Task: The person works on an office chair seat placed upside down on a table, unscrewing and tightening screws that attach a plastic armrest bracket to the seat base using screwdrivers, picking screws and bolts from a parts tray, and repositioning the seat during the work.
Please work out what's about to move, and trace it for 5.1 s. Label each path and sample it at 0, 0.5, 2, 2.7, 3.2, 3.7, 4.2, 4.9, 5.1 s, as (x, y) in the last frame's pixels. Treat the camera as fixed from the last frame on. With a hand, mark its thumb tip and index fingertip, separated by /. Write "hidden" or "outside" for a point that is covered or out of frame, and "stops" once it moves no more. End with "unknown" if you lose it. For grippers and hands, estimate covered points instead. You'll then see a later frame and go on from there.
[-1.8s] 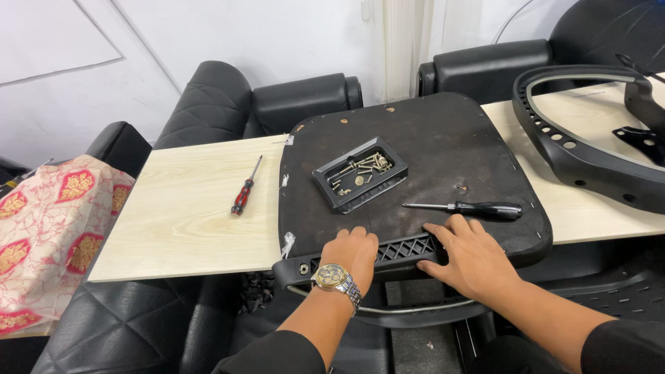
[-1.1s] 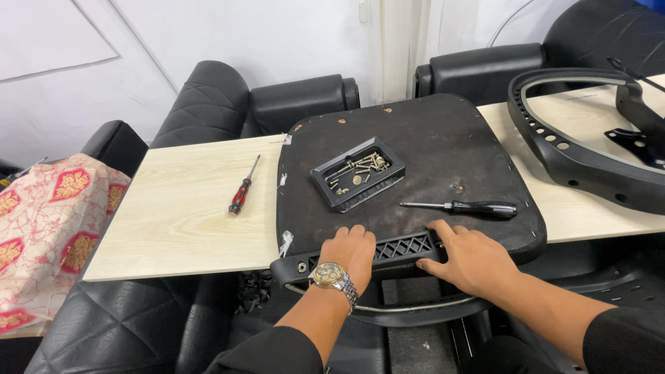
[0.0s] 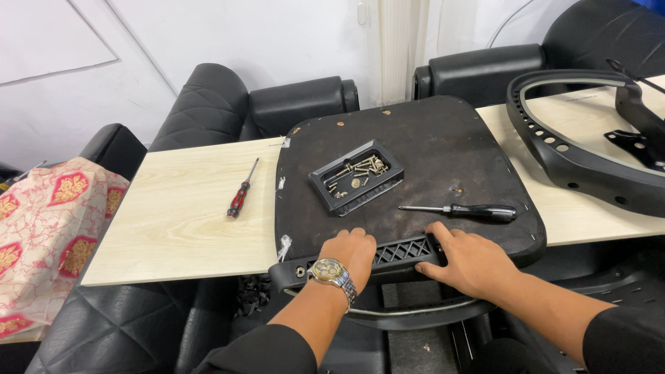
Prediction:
black plastic armrest with lattice bracket: (384, 262) (381, 260) (382, 263) (383, 271) (373, 273) (368, 266) stops
left hand: (360, 256)/(363, 251) (363, 258)/(363, 252) (354, 281)/(351, 247) (363, 289)/(357, 253) (348, 283)/(341, 248) (352, 281)/(346, 245) (353, 282)/(346, 245) (367, 282)/(356, 249) (368, 283)/(356, 249)
right hand: (420, 269)/(435, 233) (419, 269)/(434, 232) (419, 265)/(430, 228) (390, 265)/(372, 261) (378, 271)/(359, 253) (361, 263)/(359, 254) (360, 257)/(363, 257) (378, 181)/(377, 181) (366, 174)/(359, 171)

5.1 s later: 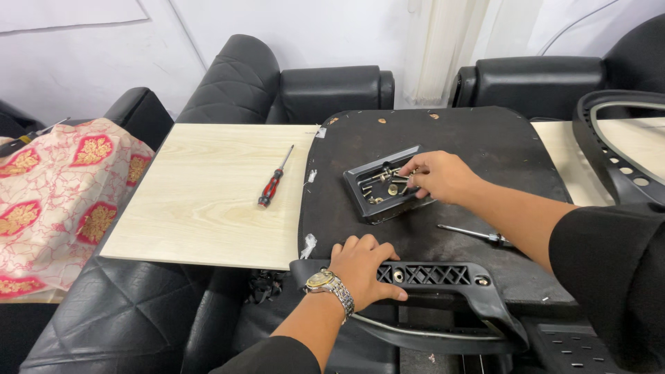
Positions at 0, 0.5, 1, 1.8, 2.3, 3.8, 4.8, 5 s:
brass-colored bolt: hidden hidden hidden (408, 174) (414, 233) (415, 262) (398, 271) (396, 270)
right hand: (412, 181)/(404, 177) (398, 191)/(414, 191) (418, 167)/(414, 165) (413, 177)/(419, 175) (422, 234)/(408, 229) (428, 254)/(415, 255) (404, 260)/(399, 267) (399, 262)/(397, 269)

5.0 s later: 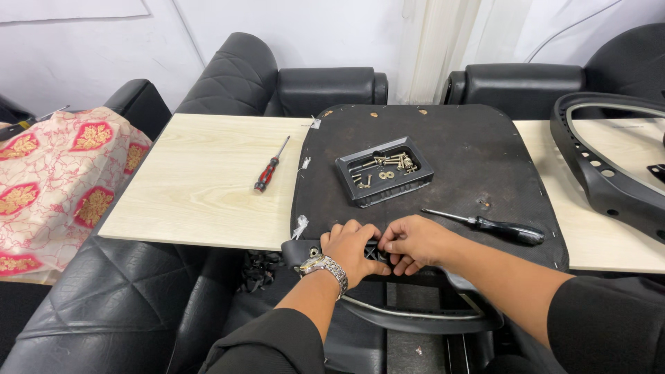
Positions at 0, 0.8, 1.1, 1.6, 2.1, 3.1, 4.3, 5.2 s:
black plastic armrest with lattice bracket: (395, 265) (397, 268) (397, 268) (400, 265) (398, 267) (395, 270) (401, 269) (406, 281)
large black-handled screwdriver: (487, 224) (487, 224) (487, 224) (483, 225) (485, 199) (403, 229) (402, 231) (395, 232)
brass-colored bolt: (383, 251) (386, 256) (386, 257) (385, 258) (384, 260) (382, 263) (390, 270) (390, 270)
left hand: (389, 274)/(378, 242) (388, 274)/(379, 244) (387, 275)/(376, 244) (398, 267)/(387, 247) (380, 259)/(380, 256) (374, 262)/(378, 256) (363, 282)/(373, 253) (412, 217)/(402, 193)
right hand: (386, 244)/(384, 250) (391, 259)/(386, 249) (380, 256)/(384, 249) (496, 228)/(506, 202) (486, 190)/(495, 178) (398, 226)/(403, 205) (398, 234)/(394, 219) (382, 208)/(388, 191)

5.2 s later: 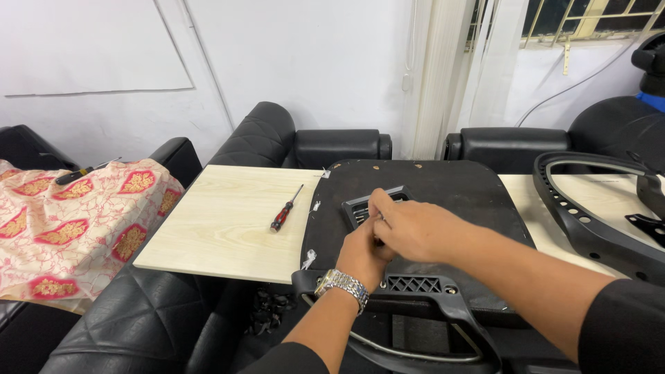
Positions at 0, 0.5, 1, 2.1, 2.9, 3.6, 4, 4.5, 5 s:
left hand: (400, 237)/(393, 218) (404, 241)/(386, 235) (408, 237)/(393, 229) (396, 236)/(394, 224) (402, 252)/(383, 233) (401, 249)/(388, 240) (398, 247)/(389, 239) (396, 249)/(391, 241) (396, 249)/(382, 251)
right hand: (374, 226)/(379, 214) (376, 216)/(391, 206) (379, 216)/(406, 210) (382, 228)/(385, 219) (377, 233)/(398, 217) (373, 228)/(397, 218) (384, 239)/(380, 237) (386, 238)/(377, 235) (379, 229)/(373, 222)

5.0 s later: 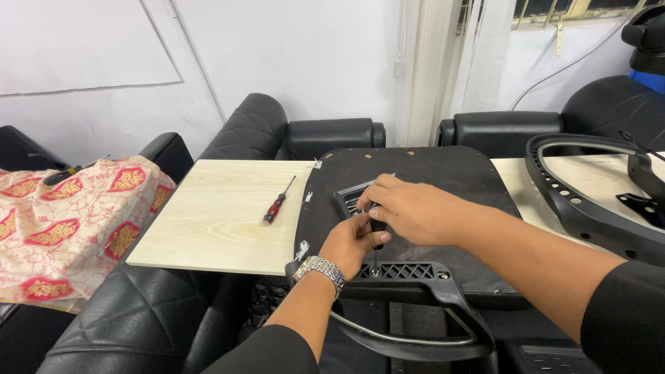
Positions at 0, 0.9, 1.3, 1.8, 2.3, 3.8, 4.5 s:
left hand: (389, 237)/(376, 239) (395, 230)/(374, 216) (391, 229)/(386, 205) (391, 227)/(386, 217) (387, 216)/(376, 213) (395, 227)/(374, 216) (397, 227)/(379, 217)
right hand: (371, 217)/(366, 210) (373, 207)/(373, 199) (378, 209)/(365, 202) (383, 210)/(367, 204) (378, 212)/(358, 200) (369, 211)/(374, 200) (376, 211)/(389, 201)

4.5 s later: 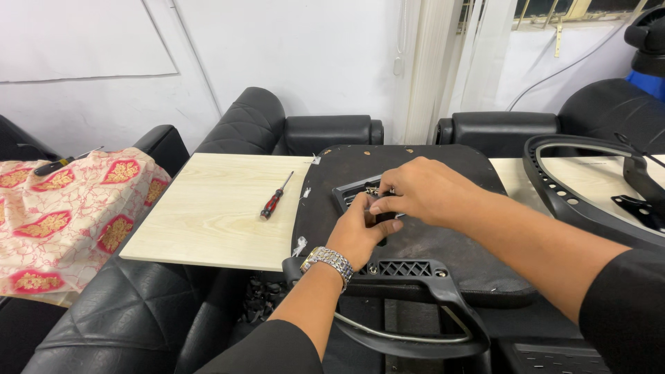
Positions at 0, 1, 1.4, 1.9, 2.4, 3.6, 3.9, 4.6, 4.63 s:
left hand: (397, 226)/(379, 216) (390, 224)/(386, 209) (403, 240)/(386, 210) (397, 231)/(383, 208) (390, 236)/(378, 220) (367, 285)/(362, 256) (366, 284)/(367, 249) (372, 273)/(371, 239) (368, 271)/(368, 239)
right hand: (377, 210)/(390, 200) (379, 211)/(382, 203) (375, 202)/(402, 204) (375, 211)/(387, 198) (375, 211)/(373, 205) (370, 216)/(380, 201) (377, 209)/(385, 210) (373, 215)/(367, 207) (372, 214)/(369, 208)

